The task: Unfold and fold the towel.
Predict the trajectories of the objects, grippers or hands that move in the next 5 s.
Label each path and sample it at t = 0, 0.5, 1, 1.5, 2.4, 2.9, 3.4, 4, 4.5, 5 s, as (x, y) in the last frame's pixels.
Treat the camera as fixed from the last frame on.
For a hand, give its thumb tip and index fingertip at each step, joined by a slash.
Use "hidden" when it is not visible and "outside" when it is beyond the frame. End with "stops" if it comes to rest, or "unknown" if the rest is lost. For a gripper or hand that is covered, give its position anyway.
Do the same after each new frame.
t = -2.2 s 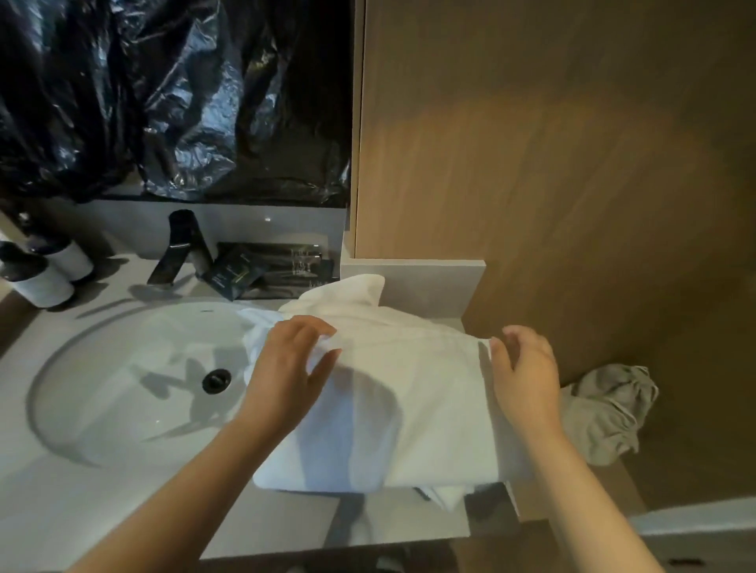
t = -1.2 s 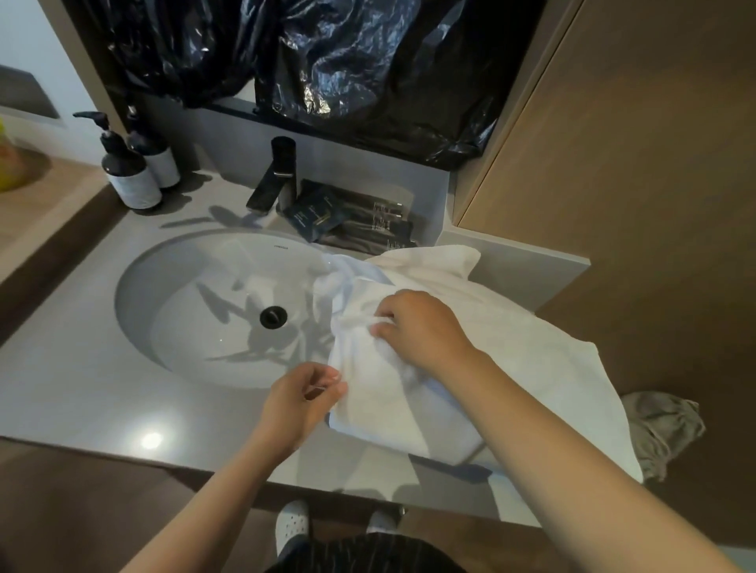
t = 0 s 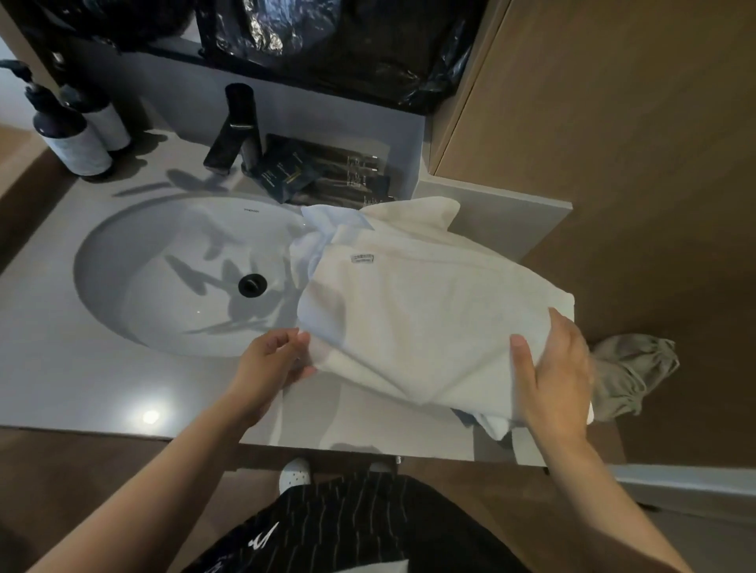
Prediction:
white towel: (435, 328) (437, 330) (423, 339) (420, 331) (421, 344) (424, 354) (433, 347) (437, 345) (433, 347) (446, 349)
left hand: (304, 334)/(314, 350) (299, 330)/(293, 350) (297, 336)/(295, 343) (300, 324)/(279, 353) (298, 317)/(321, 349) (308, 342)/(307, 373) (351, 304)/(352, 289) (350, 277)/(340, 270) (383, 279)/(367, 283) (471, 282)/(464, 258)
right hand: (519, 333)/(550, 314) (518, 323)/(544, 301) (366, 269)/(372, 258) (387, 238)/(397, 241) (356, 266)/(375, 277) (372, 282)/(390, 282) (424, 288)/(440, 290) (434, 276)/(445, 279) (491, 269)/(496, 295) (514, 266)/(511, 282)

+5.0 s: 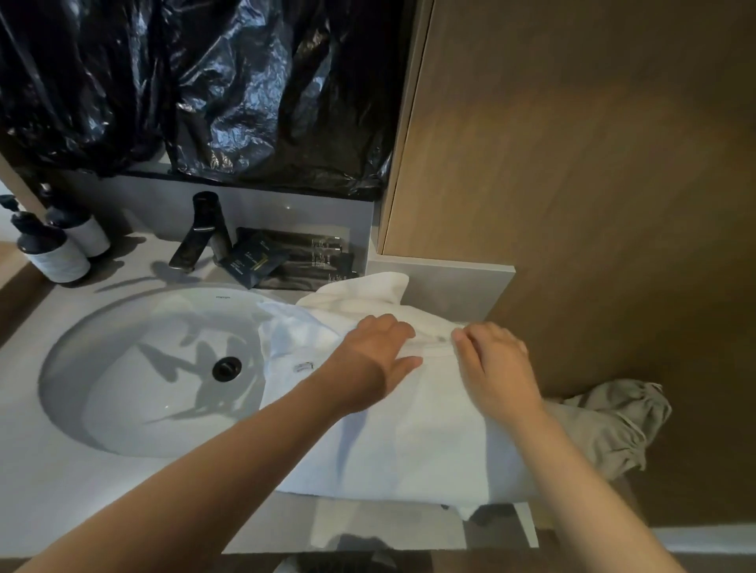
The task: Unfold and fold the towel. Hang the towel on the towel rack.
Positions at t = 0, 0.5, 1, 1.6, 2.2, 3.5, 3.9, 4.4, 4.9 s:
white towel: (402, 425) (421, 435) (463, 414) (508, 290) outside outside hidden hidden hidden
left hand: (416, 354)/(411, 331) (468, 354)/(459, 337) (509, 329)/(474, 343) (537, 128)/(526, 125) outside unknown
right hand: (459, 334)/(458, 350) (513, 372)/(505, 384) (542, 333)/(545, 337) (643, 112)/(649, 93) outside unknown

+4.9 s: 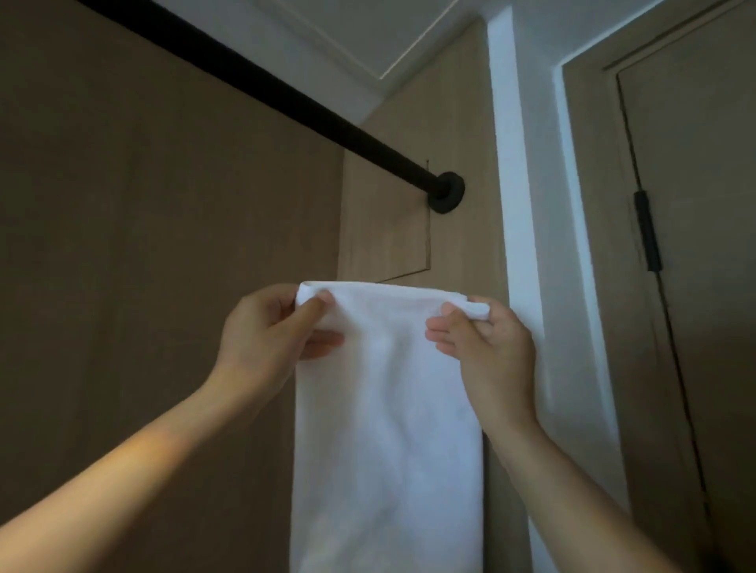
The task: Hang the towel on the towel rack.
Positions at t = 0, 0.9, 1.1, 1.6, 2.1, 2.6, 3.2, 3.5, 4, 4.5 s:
white towel: (387, 431) (385, 291) (389, 281) (367, 269) (372, 274) (360, 271) (367, 281) (388, 270) (366, 244) (391, 238)
left hand: (323, 292)/(329, 307) (367, 159)/(370, 150) (375, 138)/(381, 118) (375, 101)/(352, 38) (371, 141)/(332, 107) (352, 103)/(357, 97) (344, 102)/(347, 94) (348, 79)/(351, 76) (329, 64)/(296, 81) (366, 128)/(325, 85)
right hand: (451, 309)/(451, 305) (440, 167)/(458, 148) (457, 151)/(477, 130) (420, 129)/(445, 101) (411, 130)/(401, 156) (414, 130)/(402, 157) (436, 210)/(418, 224) (462, 166)/(447, 192) (434, 149)/(419, 161) (434, 147)/(436, 141)

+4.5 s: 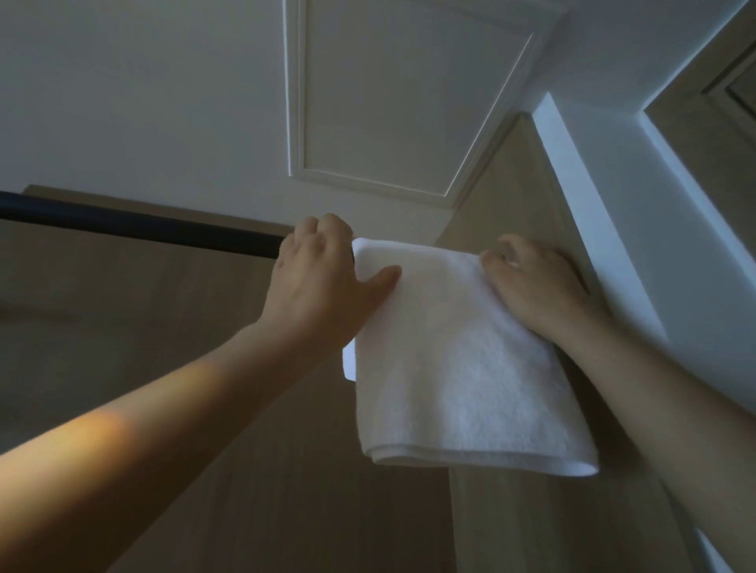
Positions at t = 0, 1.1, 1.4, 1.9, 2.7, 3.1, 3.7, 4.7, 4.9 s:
white towel: (458, 357) (439, 331) (443, 330) (440, 334) (433, 334) (435, 334) (427, 330) (425, 335) (419, 340)
left hand: (394, 261)/(354, 236) (392, 244)/(350, 245) (390, 247)/(350, 243) (412, 326)/(392, 336) (383, 381)/(388, 397) (384, 394)/(385, 405) (369, 391)/(367, 403) (378, 370)/(363, 356) (379, 369)/(364, 358)
right hand: (487, 249)/(495, 240) (502, 252)/(513, 268) (504, 271)/(514, 287) (491, 358)/(486, 362) (490, 404)/(481, 390) (495, 393)/(487, 380) (482, 384)/(480, 363) (474, 296)/(489, 265) (407, 254)/(421, 242)

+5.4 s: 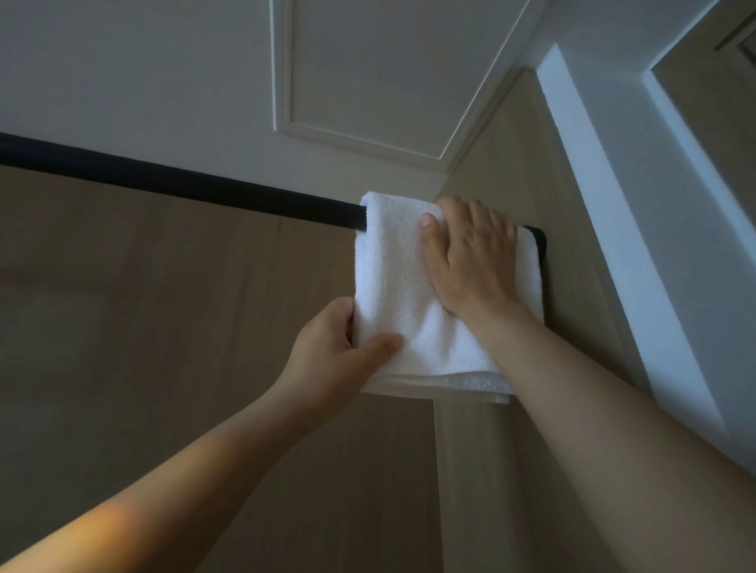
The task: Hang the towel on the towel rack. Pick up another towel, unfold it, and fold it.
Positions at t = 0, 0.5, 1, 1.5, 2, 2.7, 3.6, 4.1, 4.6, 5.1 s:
left hand: (395, 334)/(380, 324) (397, 337)/(382, 326) (371, 426)/(362, 409) outside unknown
right hand: (429, 216)/(439, 220) (431, 269)/(464, 215) (435, 454)/(439, 397) outside unknown

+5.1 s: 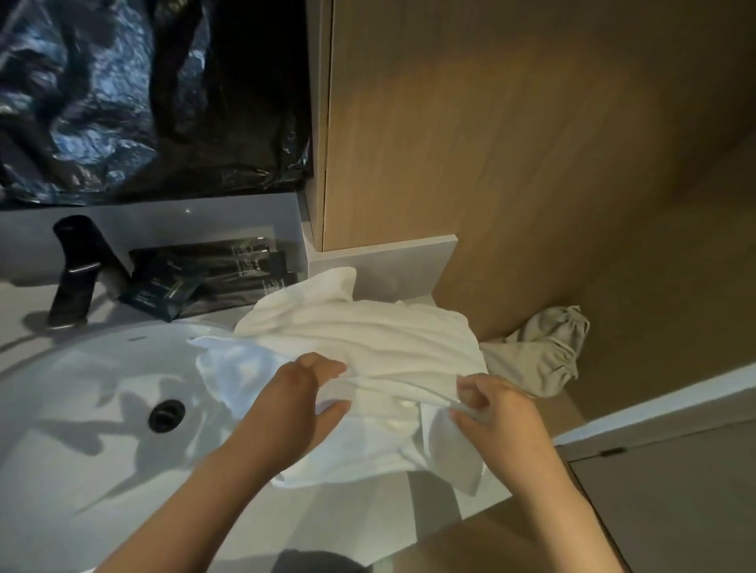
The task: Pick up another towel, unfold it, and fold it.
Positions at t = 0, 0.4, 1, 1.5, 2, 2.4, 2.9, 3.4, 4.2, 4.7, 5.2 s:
white towel: (390, 366) (392, 360) (443, 343) (467, 291) (432, 371) (424, 376) (405, 348) (423, 353) (422, 359) (399, 385) (405, 373)
left hand: (349, 399)/(346, 363) (351, 390)/(343, 374) (350, 303)/(343, 315) (402, 231)/(391, 245) (299, 332)/(295, 321) (269, 336)/(258, 339) (296, 277)/(301, 293) (375, 243)/(377, 251) (317, 289)/(314, 295) (315, 346)/(299, 319) (296, 378)/(301, 376)
right hand: (455, 407)/(454, 381) (465, 387)/(465, 376) (495, 262)/(511, 289) (502, 161)/(508, 196) (436, 319)/(431, 329) (343, 352)/(364, 306) (365, 337)/(377, 321) (431, 309)/(453, 257) (437, 297)/(457, 320) (367, 346)/(366, 303) (472, 313)/(487, 340)

